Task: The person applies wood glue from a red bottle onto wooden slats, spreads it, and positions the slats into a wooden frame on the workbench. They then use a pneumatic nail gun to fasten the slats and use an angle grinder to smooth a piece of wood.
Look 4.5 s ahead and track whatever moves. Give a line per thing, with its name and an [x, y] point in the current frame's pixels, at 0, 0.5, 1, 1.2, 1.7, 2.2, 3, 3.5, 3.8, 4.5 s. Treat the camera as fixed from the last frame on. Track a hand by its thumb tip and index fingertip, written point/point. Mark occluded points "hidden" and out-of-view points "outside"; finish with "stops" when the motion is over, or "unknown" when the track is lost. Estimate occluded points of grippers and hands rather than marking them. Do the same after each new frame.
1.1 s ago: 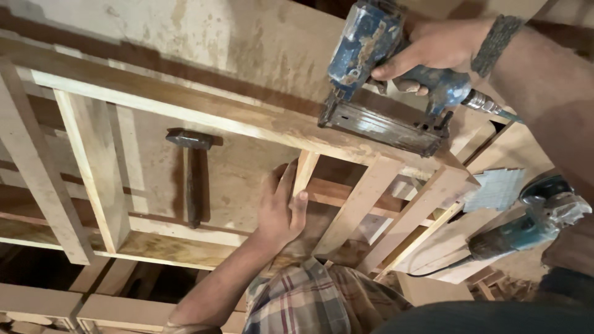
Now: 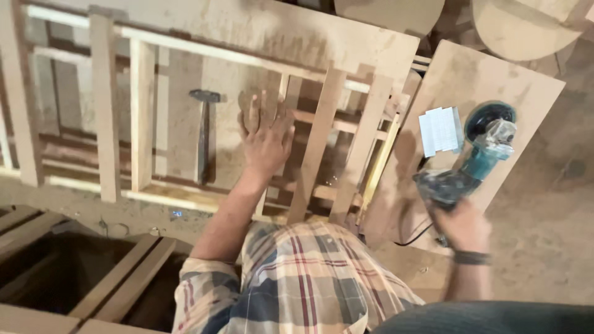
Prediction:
blue pneumatic nail gun: [445, 188] [399, 196] [385, 221] stops
long ladder-like wooden frame: [141, 116] [141, 116] [141, 116] [141, 116] [141, 116] [141, 116] [141, 116] [141, 116] [141, 116] [147, 194]
small wooden slat frame: [339, 148] [339, 148] [343, 153] [361, 152] [349, 151] [320, 132] outside outside outside hidden
small wooden slat frame: [61, 102] [61, 102] [61, 102] [61, 102] [66, 91] outside outside hidden hidden hidden
left hand: [291, 130]/[281, 100] [237, 181]/[219, 156] [232, 178]/[223, 172] [238, 175]/[230, 163] [141, 135]/[114, 118] [95, 155]/[81, 145] outside outside [56, 130]/[54, 108] [49, 184]/[53, 174]
right hand: [431, 205]/[444, 211] [384, 194]/[398, 185] [308, 161]/[344, 147] [316, 170]/[348, 160] [331, 185]/[346, 174] [303, 164]/[334, 153] outside outside [166, 137]/[183, 127] [290, 226]/[299, 219]

